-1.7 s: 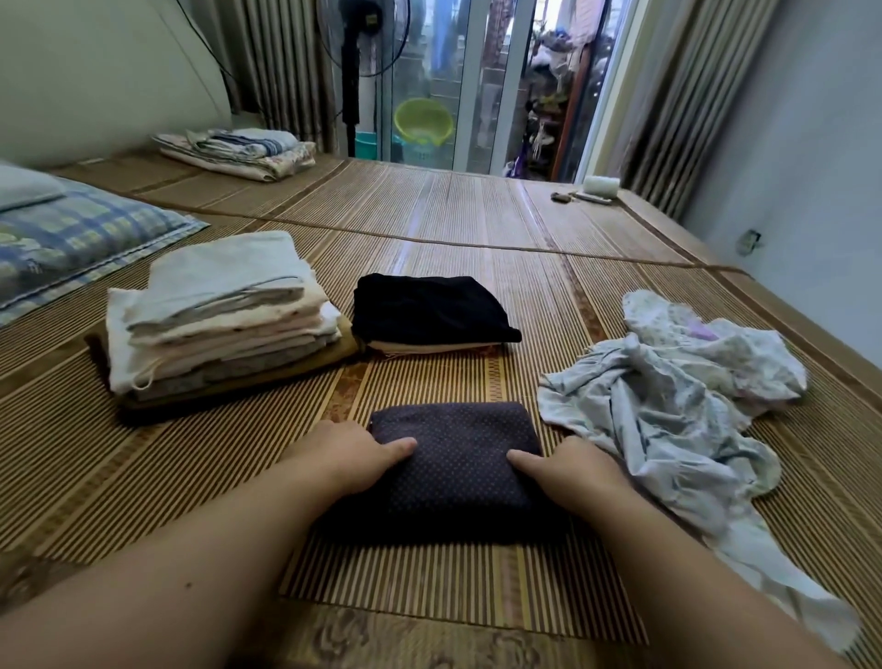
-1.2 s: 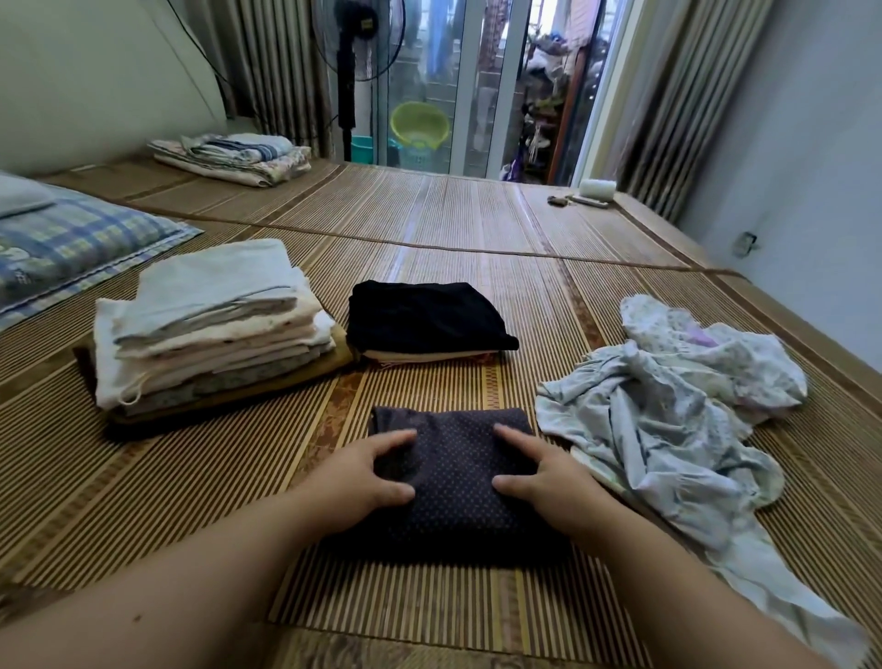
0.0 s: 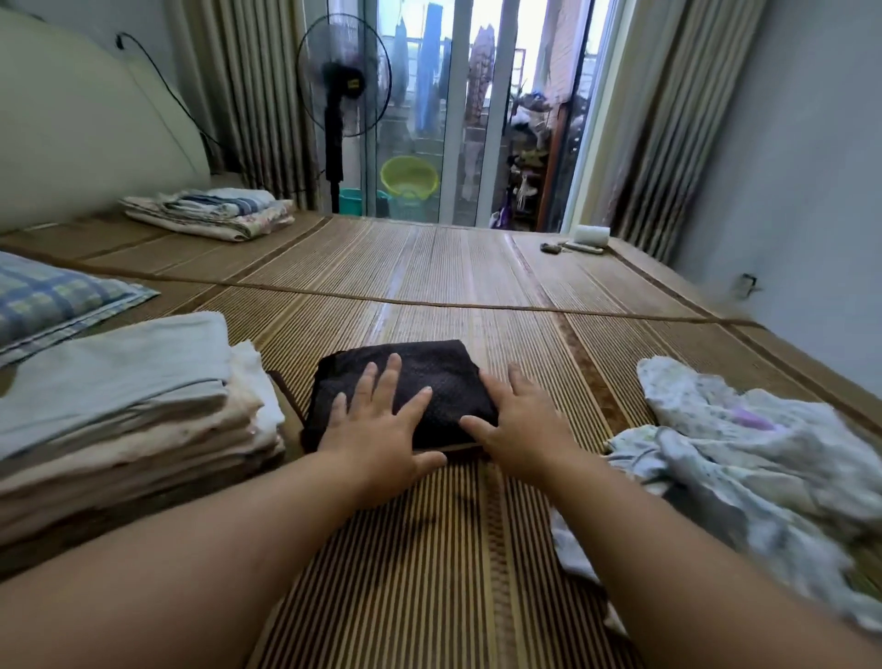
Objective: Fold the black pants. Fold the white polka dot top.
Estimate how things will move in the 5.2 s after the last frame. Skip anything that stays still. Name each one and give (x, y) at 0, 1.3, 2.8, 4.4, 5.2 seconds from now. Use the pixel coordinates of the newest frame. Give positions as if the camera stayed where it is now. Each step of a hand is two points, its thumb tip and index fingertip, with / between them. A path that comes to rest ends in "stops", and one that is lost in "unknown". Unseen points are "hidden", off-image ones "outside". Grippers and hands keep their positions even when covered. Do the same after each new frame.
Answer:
white polka dot top: (696, 510) (679, 579) (515, 490) (470, 612) (447, 662)
left hand: (447, 448)/(427, 375) (862, 557)/(856, 555) unknown
right hand: (460, 411)/(482, 361) outside unknown

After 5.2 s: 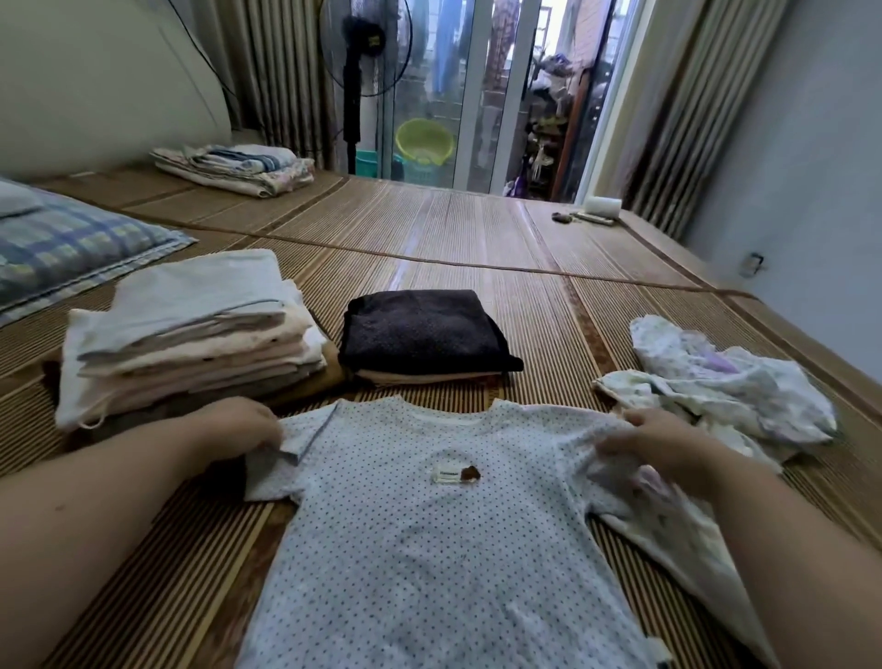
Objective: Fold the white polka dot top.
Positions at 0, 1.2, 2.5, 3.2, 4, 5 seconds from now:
white polka dot top: (448, 552) (441, 563) (420, 538) (454, 551) (454, 520) (441, 529)
left hand: (282, 441)/(282, 444) (362, 430)/(339, 446) (393, 598)/(376, 497) (367, 654)/(421, 604) (368, 446)/(388, 451) (399, 543)/(402, 446)
right hand: (593, 449)/(600, 448) (513, 437)/(533, 449) (432, 554)/(465, 485) outside/(442, 617) (516, 431)/(517, 412) (478, 512)/(471, 444)

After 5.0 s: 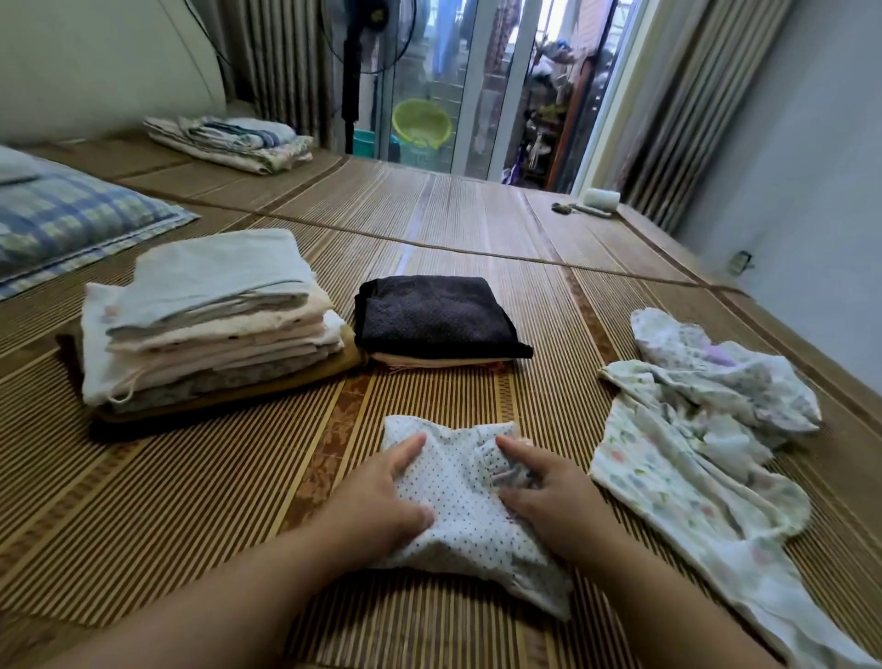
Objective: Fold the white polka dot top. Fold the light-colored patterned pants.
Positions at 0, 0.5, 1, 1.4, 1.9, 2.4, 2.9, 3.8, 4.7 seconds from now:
white polka dot top: (464, 503) (453, 291) (441, 304) stops
light tulip-patterned pants: (703, 476) (703, 476) (703, 476) (703, 476) (772, 485) (646, 512) (620, 497) (828, 361) hidden
left hand: (426, 516)/(426, 426) (438, 290)/(420, 237) (446, 316)/(423, 286) (600, 486)/(613, 413) (689, 495)/(684, 498) (436, 487)/(440, 497) (714, 616)/(673, 536) (651, 57)/(631, 37) unknown
right hand: (500, 488)/(492, 426) (484, 275)/(487, 242) (452, 317)/(473, 284) (614, 452)/(638, 391) (734, 557)/(730, 534) (733, 535)/(722, 517) (676, 529)/(668, 537) outside unknown

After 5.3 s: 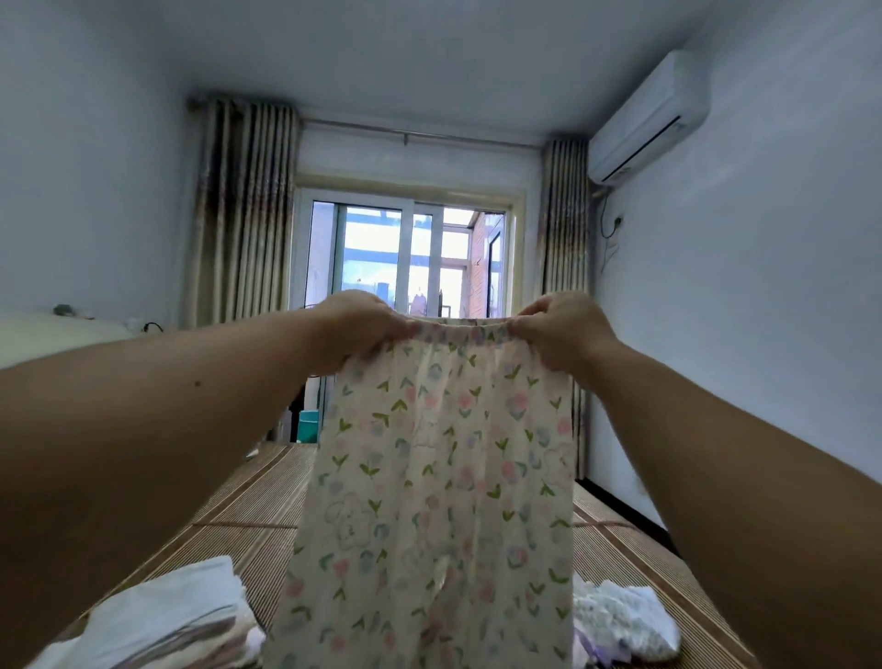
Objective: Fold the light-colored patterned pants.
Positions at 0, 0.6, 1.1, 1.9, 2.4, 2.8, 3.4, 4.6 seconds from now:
light tulip-patterned pants: (438, 510) (465, 511) (505, 532) (322, 624) outside outside outside outside
left hand: (420, 332)/(408, 349) (474, 269)/(445, 276) (455, 528)/(473, 501) (325, 525)/(330, 523) outside outside outside outside
right hand: (507, 319)/(507, 328) (479, 300)/(476, 301) (531, 304)/(520, 308) (573, 548)/(570, 544) outside outside outside outside

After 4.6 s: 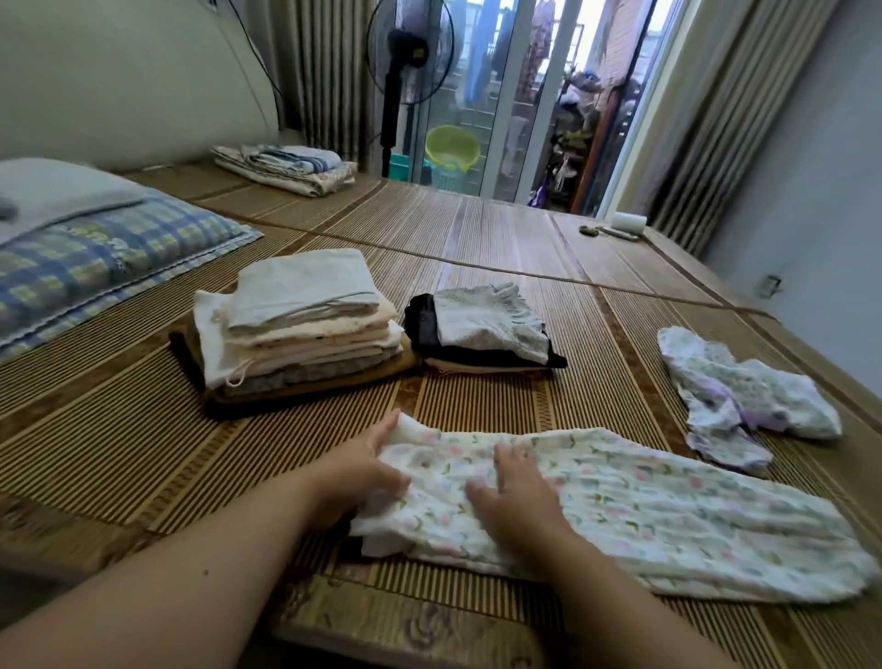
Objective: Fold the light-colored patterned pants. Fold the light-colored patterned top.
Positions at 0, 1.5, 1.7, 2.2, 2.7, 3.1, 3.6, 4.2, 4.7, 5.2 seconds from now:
light tulip-patterned pants: (599, 510) (619, 509) (563, 507) (627, 512) (629, 526) (627, 538) (569, 480) (484, 311) (502, 303) (496, 310)
left hand: (411, 489)/(401, 410) (520, 468)/(523, 423) (488, 430)/(496, 383) (650, 494)/(661, 403) (612, 533)/(586, 455) (614, 517)/(569, 439) (532, 477)/(519, 401) (493, 321)/(462, 287) (531, 330)/(514, 286) (722, 483)/(715, 422)
right hand: (468, 474)/(496, 434) (583, 469)/(596, 445) (557, 445)/(534, 438) (670, 482)/(653, 443) (662, 505)/(685, 515) (654, 506)/(689, 467) (626, 490)/(606, 412) (500, 315)/(503, 294) (537, 351)/(564, 316) (730, 437)/(722, 445)

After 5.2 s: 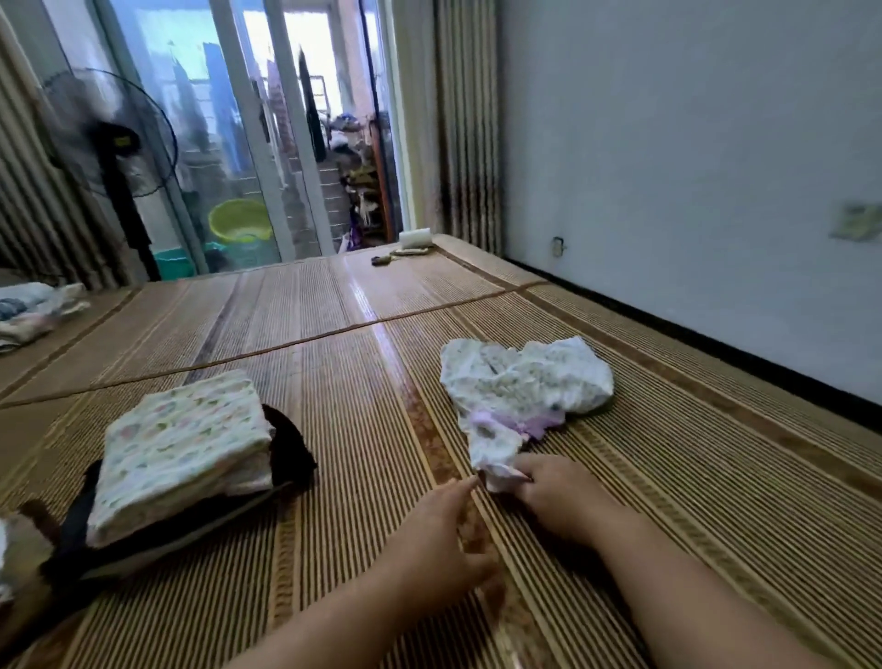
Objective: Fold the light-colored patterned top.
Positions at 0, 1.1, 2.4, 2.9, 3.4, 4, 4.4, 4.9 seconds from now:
floral top with purple bow: (521, 393) (416, 538) (197, 610) (77, 481) (262, 501) (324, 627) outside outside
left hand: (499, 554)/(478, 465) outside/(253, 507) unknown
right hand: (502, 472)/(504, 482) (265, 405)/(203, 437) unknown

